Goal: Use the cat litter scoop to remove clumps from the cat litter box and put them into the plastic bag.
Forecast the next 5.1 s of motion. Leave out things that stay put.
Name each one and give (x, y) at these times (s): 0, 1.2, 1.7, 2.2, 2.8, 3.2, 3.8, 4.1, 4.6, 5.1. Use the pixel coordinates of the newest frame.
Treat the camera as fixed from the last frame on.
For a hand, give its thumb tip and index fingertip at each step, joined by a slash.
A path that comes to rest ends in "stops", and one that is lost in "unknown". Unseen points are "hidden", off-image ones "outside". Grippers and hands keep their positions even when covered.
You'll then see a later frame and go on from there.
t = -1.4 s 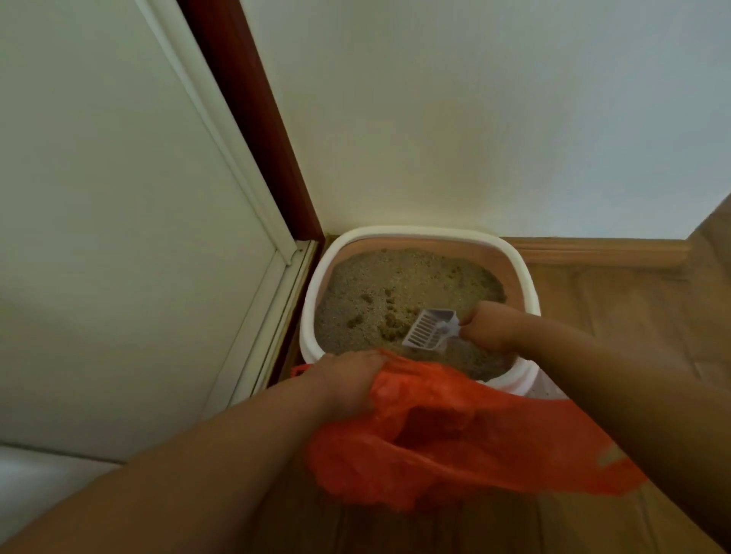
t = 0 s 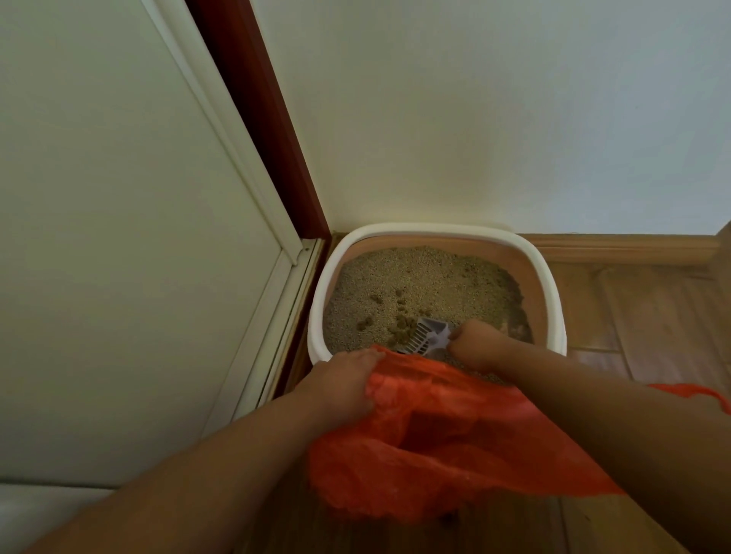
grey slotted litter scoop: (435, 337) (441, 309) (463, 297) (470, 290) (469, 293) (458, 340) (438, 380) (438, 369) (439, 377) (432, 318)
left hand: (377, 394)/(384, 346) (389, 385)/(396, 332) (393, 385)/(398, 331) (394, 386)/(399, 328) (385, 397)/(394, 334) (366, 388)/(375, 322) (370, 378)/(379, 320) (372, 379)/(382, 322) (364, 376)/(383, 328) (359, 374)/(375, 342)
right hand: (448, 340)/(455, 358) (476, 326)/(466, 315) (493, 319)/(483, 308) (500, 312)/(487, 301) (505, 313)/(491, 301) (505, 328)/(484, 323) (479, 359)/(443, 361) (484, 349)/(450, 347) (479, 358)/(446, 356) (475, 309)/(463, 311)

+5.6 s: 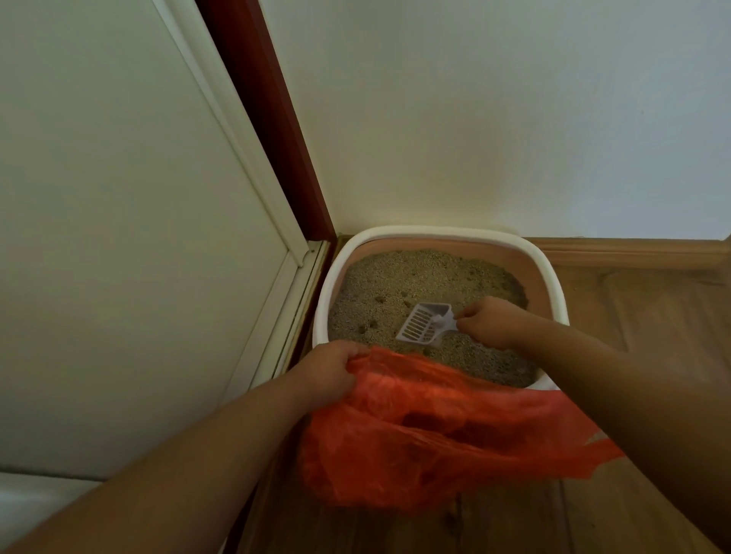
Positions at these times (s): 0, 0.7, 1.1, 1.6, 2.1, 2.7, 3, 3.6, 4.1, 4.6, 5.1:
grey slotted litter scoop: (435, 323) (418, 313) (398, 310) (415, 313) (407, 334) (396, 305) (440, 297) (450, 310) (456, 317) (454, 322) (440, 380)
red plastic bag: (434, 432) (422, 428) (412, 424) (425, 428) (427, 429) (420, 429) (437, 431) stops
left hand: (351, 374)/(373, 346) (348, 365)/(370, 340) (345, 362)/(364, 337) (349, 364)/(371, 340) (348, 365)/(375, 343) (342, 367)/(369, 343) (349, 364)/(376, 358) (363, 363)/(385, 339) (370, 366)/(384, 333) (383, 410)/(385, 327) (361, 381)/(384, 324)
right hand: (462, 320)/(460, 333) (435, 312)/(432, 324) (414, 317)/(412, 309) (452, 326)/(437, 316) (433, 335)/(419, 331) (433, 320)/(418, 311) (481, 314)/(463, 303) (496, 322)/(476, 312) (503, 328)/(483, 318) (513, 321)/(493, 313) (477, 360)/(446, 362)

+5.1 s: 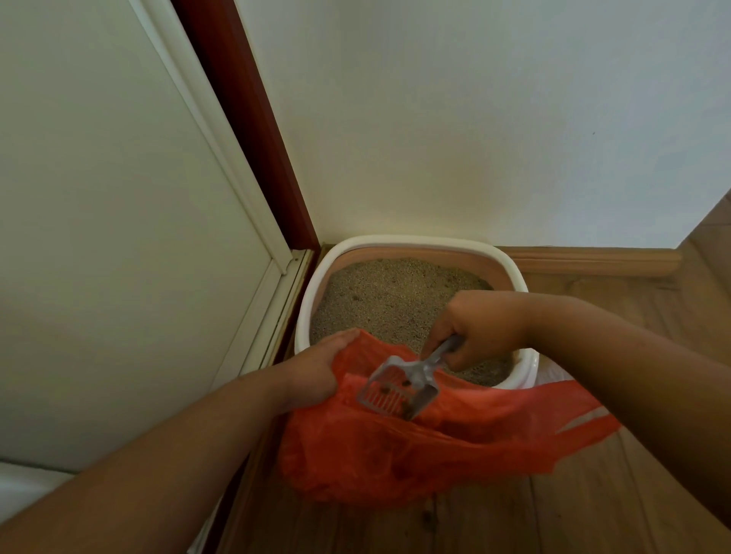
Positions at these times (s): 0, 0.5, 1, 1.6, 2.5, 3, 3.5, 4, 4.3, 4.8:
grey slotted litter scoop: (411, 377) (411, 386) (412, 384) (418, 357) (449, 351) (422, 361) (360, 356) (375, 330) (414, 314) (425, 312)
red plastic bag: (413, 432) (412, 432) (412, 432) (413, 432) (415, 439) (409, 438) (392, 437) (404, 435) (417, 436) (420, 435)
left hand: (338, 381)/(362, 326) (347, 378)/(362, 324) (349, 374)/(363, 323) (358, 376)/(371, 330) (336, 396)/(355, 396) (335, 393)/(353, 393) (330, 388)/(349, 388) (331, 381)/(353, 381) (340, 376)/(367, 379) (340, 373)/(365, 364)
right hand: (445, 358)/(417, 360) (433, 372)/(419, 375) (427, 367)/(421, 370) (437, 340)/(427, 339) (468, 337)/(470, 345) (443, 352)/(435, 355) (380, 352)/(371, 351) (409, 333)/(397, 328) (453, 324)/(439, 318) (468, 323)/(454, 315)

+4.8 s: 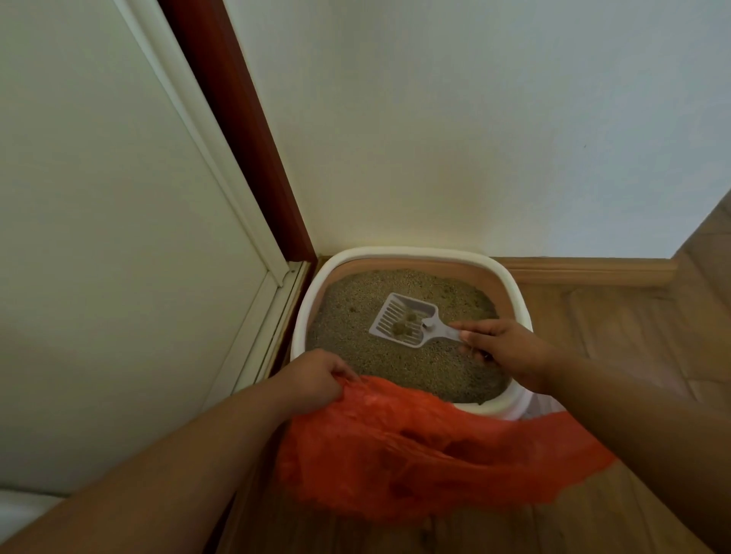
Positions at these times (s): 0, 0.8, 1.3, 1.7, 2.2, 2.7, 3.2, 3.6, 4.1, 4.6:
grey slotted litter scoop: (421, 324) (425, 317) (422, 368) (409, 400) (393, 394) (395, 399) (409, 369) (403, 324) (374, 317) (360, 311)
red plastic bag: (417, 451) (411, 443) (408, 450) (407, 449) (405, 448) (407, 449) (408, 449) (402, 443) (385, 435) (377, 433)
left hand: (336, 387)/(361, 378) (339, 401)/(353, 339) (331, 429)/(355, 343) (336, 440)/(351, 345) (343, 429)/(347, 339) (361, 419)/(352, 337) (337, 419)/(356, 350) (336, 408)/(349, 351) (334, 398)/(340, 339) (333, 404)/(337, 345)
right hand: (465, 336)/(450, 328) (472, 324)/(456, 317) (470, 353)/(453, 347) (442, 379)/(420, 376) (429, 383)/(413, 378) (432, 389)/(413, 386) (446, 352)/(433, 349) (434, 325)/(425, 335) (398, 329)/(394, 334) (384, 326)/(379, 317)

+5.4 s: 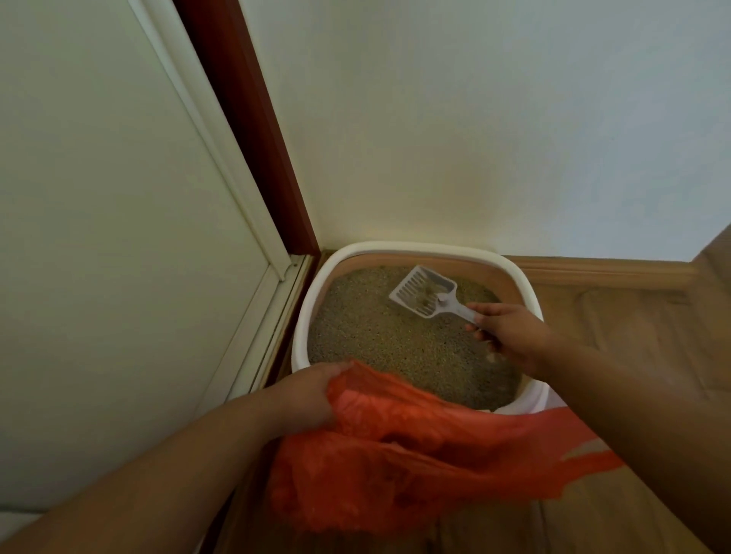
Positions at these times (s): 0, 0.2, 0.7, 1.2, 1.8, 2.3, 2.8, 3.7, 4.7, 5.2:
grey slotted litter scoop: (439, 299) (451, 298) (454, 326) (448, 336) (447, 319) (473, 287) (491, 346) (456, 318) (469, 308) (454, 346)
left hand: (341, 418)/(358, 357) (332, 422)/(362, 367) (327, 424)/(367, 391) (335, 419)/(365, 396) (335, 390)/(364, 360) (331, 399)/(357, 371) (343, 391)/(369, 363) (337, 395)/(363, 369) (348, 390)/(372, 351) (339, 396)/(363, 353)
right hand: (478, 317)/(465, 308) (492, 320)/(479, 310) (503, 337)/(483, 328) (497, 344)/(477, 339) (479, 334)/(467, 331) (518, 301)/(504, 296) (532, 334)/(527, 342) (492, 345)/(482, 336) (519, 331)/(502, 322) (493, 356)/(482, 351)

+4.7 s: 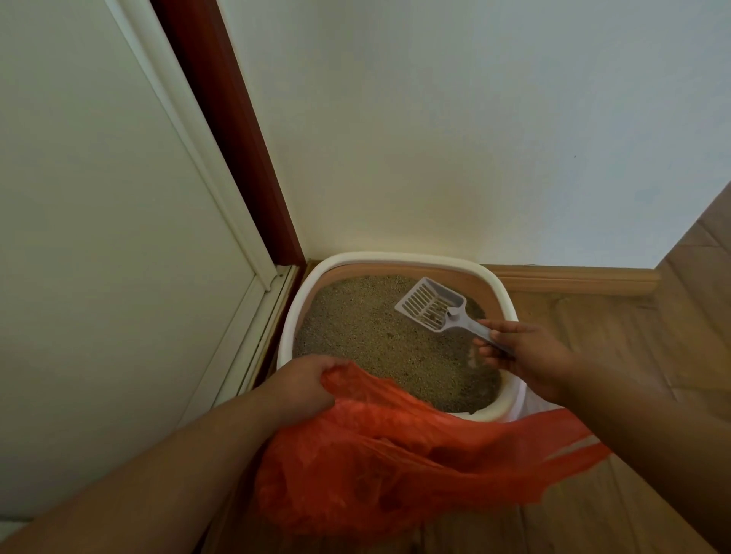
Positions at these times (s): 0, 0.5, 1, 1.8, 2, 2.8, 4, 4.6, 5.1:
grey slotted litter scoop: (448, 314) (435, 352) (405, 328) (433, 327) (431, 321) (432, 318) (415, 408) (408, 413) (432, 348)
left hand: (330, 396)/(354, 357) (322, 402)/(346, 360) (315, 400)/(341, 361) (336, 421)/(349, 351) (335, 423)/(346, 348) (343, 465)/(345, 350) (343, 462)/(343, 349) (342, 463)/(342, 351) (343, 445)/(341, 354)
right hand: (494, 336)/(478, 327) (472, 361)/(461, 356) (439, 352)/(431, 344) (479, 346)/(464, 338) (478, 341)/(461, 332) (492, 326)/(469, 323) (421, 385)/(407, 372) (409, 367)/(401, 352) (496, 329)/(484, 334)

